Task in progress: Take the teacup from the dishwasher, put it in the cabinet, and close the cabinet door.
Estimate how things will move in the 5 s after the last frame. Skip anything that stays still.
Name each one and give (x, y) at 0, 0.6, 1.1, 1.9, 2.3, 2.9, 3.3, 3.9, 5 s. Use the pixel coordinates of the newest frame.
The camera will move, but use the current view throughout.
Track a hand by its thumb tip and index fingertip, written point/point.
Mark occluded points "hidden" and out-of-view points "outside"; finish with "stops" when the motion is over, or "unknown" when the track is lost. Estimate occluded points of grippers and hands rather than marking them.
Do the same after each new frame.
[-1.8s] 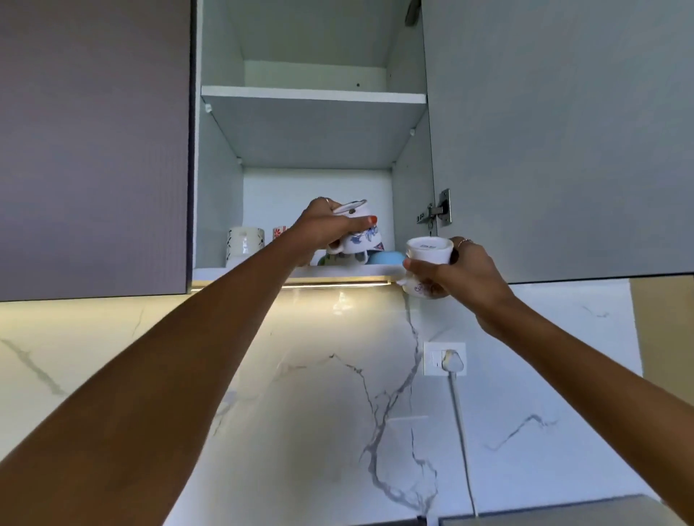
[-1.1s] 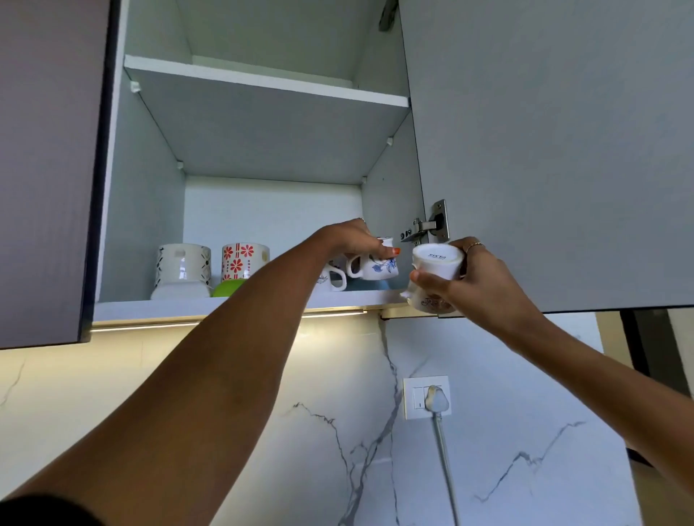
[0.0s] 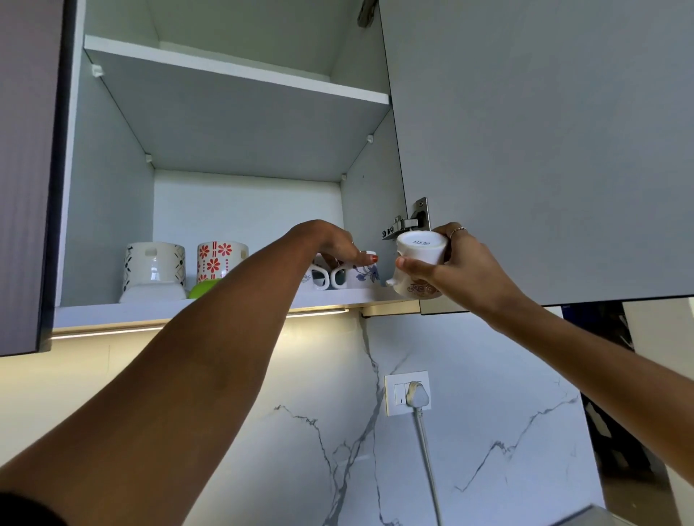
white teacup with pink-orange pattern: (420, 264) (336, 221) (329, 229) (330, 235) stops
upper cabinet door with drawing: (548, 152) (548, 152) (548, 152) (548, 152) (548, 152) (548, 152) (548, 152) (548, 152) (590, 77)
left hand: (377, 260)/(342, 272) (297, 218)/(280, 237) (307, 257)/(290, 263) (311, 257)/(293, 261) (312, 257)/(291, 257) (313, 257)/(289, 256) (300, 236)/(279, 218) (342, 215)/(324, 170) unknown
right hand: (398, 254)/(421, 233) (314, 207)/(338, 212) (309, 214)/(335, 218) (310, 220)/(334, 225) (309, 218)/(330, 228) (315, 215)/(333, 238) (341, 194)/(355, 210) (397, 168)/(396, 192) outside

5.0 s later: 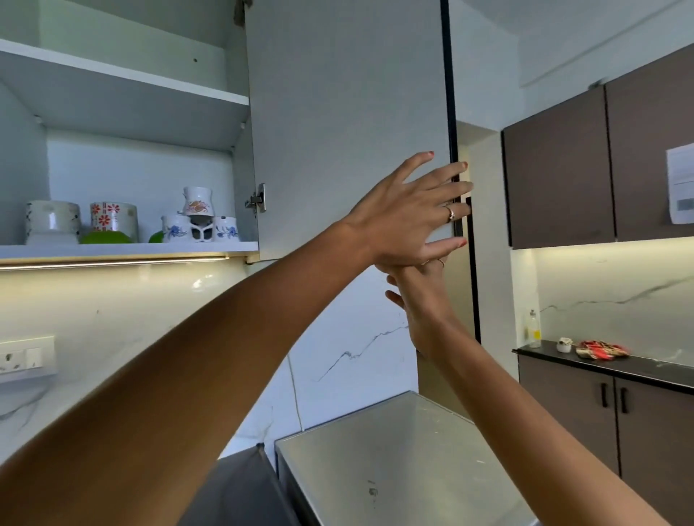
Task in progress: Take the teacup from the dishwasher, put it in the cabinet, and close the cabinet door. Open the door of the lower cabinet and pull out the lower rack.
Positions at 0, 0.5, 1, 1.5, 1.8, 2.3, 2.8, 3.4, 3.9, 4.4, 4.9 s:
upper cabinet door with drawing: (352, 119) (327, 128) (193, 135) (129, 136) (134, 141) (138, 157) (129, 184) (139, 266) hidden hidden hidden
left hand: (457, 236)/(459, 203) (416, 238)/(416, 198) (157, 240)/(140, 171) outside outside outside (5, 301)/outside outside outside outside outside
right hand: (376, 249)/(416, 230) (344, 257)/(388, 220) (140, 294)/(179, 239) (26, 303)/(14, 250) (37, 308)/(15, 255) (45, 315)/(27, 262) (41, 322)/(26, 264) (102, 502)/(99, 442) outside outside outside

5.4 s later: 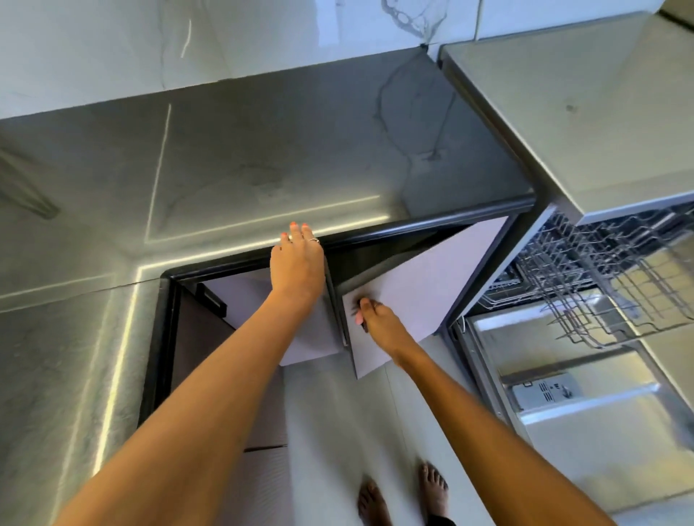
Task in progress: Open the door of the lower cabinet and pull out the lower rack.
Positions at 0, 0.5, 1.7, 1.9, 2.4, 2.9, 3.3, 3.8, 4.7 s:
lower cabinet door with black handle: (418, 295) (453, 313) (512, 330) (511, 329) (510, 336) (478, 330) stops
upper dishwasher wire rack: (613, 277) (613, 277) (613, 277) (613, 277) (613, 277) (613, 277) outside (660, 264) (615, 226)
left hand: (311, 259)/(299, 220) (448, 325)/(498, 305) (583, 348)/(632, 295) (587, 342)/(632, 295) (660, 308)/(635, 295) (666, 296)/(634, 269) (671, 303)/(641, 272) (644, 342)/(663, 306) (564, 250)/(609, 227)
right hand: (362, 301)/(352, 313) (452, 368)/(442, 390) (646, 363)/(624, 370) (646, 360)/(621, 359) (665, 346)/(640, 359) (672, 322)/(649, 334) outside (682, 316)/(689, 312) (633, 225)/(635, 233)

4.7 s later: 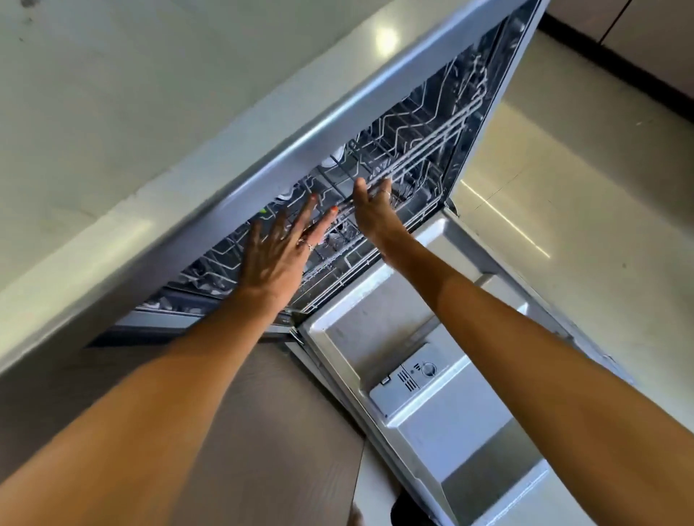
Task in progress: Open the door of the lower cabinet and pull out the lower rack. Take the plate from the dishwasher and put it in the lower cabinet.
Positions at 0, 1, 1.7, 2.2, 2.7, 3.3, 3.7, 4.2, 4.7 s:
upper dishwasher wire rack: (347, 184) (250, 184) stops
lower dishwasher wire rack: (347, 244) (347, 244) (328, 223) (331, 223) (385, 284) (414, 314) stops
white plate: hidden (263, 162) (263, 162) (263, 162) (263, 162) (263, 162) (263, 162) (263, 162) (348, 249)
dark plate: hidden hidden hidden hidden (328, 283) (328, 283) (328, 283) (321, 271) (326, 267)
left hand: (289, 258)/(328, 199) (343, 295)/(369, 243) (335, 306)/(319, 285) (331, 307)/(322, 303) (391, 377)/(386, 367) (455, 449)/(430, 433) (439, 389)/(426, 393) (356, 301)/(343, 287) (337, 290)/(332, 289)
right hand: (361, 179)/(388, 176) (378, 278)/(387, 275) (357, 278)/(348, 241) (352, 267)/(346, 254) (425, 352)/(416, 343) (461, 407)/(467, 394) (455, 393)/(460, 381) (373, 321)/(377, 313) (359, 292)/(362, 278)

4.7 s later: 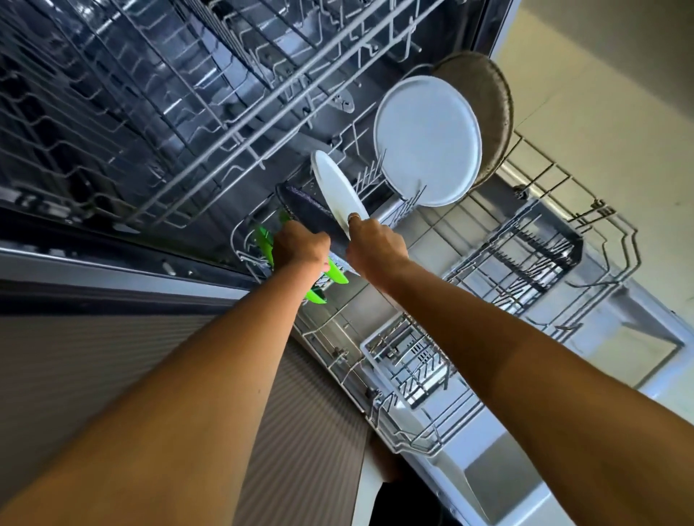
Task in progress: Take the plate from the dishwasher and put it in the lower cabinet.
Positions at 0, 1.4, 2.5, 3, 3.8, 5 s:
white plate: (340, 197) (648, 500) outside (86, 514) (38, 296) outside
dark plate: (309, 212) outside outside outside outside outside
left hand: (323, 236)/(317, 238) outside outside outside outside outside
right hand: (353, 237)/(356, 220) outside outside outside (5, 349)/(44, 321) outside/(120, 517)

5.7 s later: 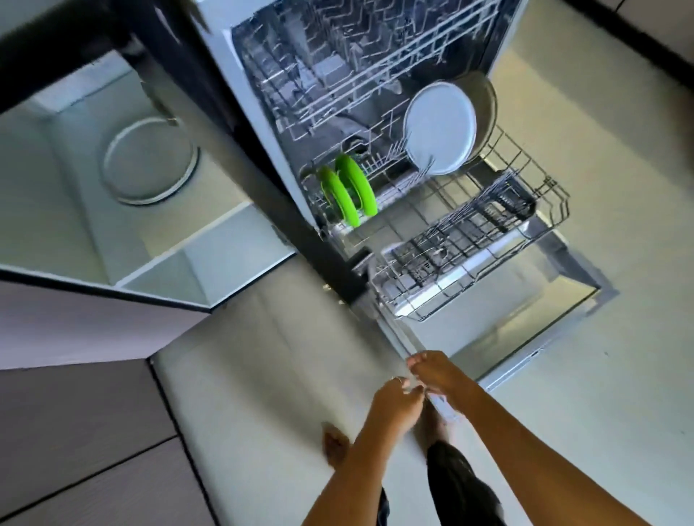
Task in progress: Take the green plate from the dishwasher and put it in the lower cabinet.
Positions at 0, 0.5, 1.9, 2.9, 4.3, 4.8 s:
green divided plate: (358, 185) (358, 185) (353, 175) (474, 198) (235, 409) (161, 270)
green plate: (339, 197) (339, 197) (338, 187) (460, 232) (241, 416) (166, 277)
left hand: (420, 387)/(411, 390) (438, 249)/(416, 233) (347, 196)/(342, 200) (420, 193)/(423, 211) (192, 425)/(204, 422) (109, 291)/(132, 296)
right hand: (416, 367)/(410, 369) (451, 261)/(443, 256) (368, 196)/(365, 198) (479, 228)/(466, 226) (278, 394)/(290, 354) (203, 275)/(205, 270)

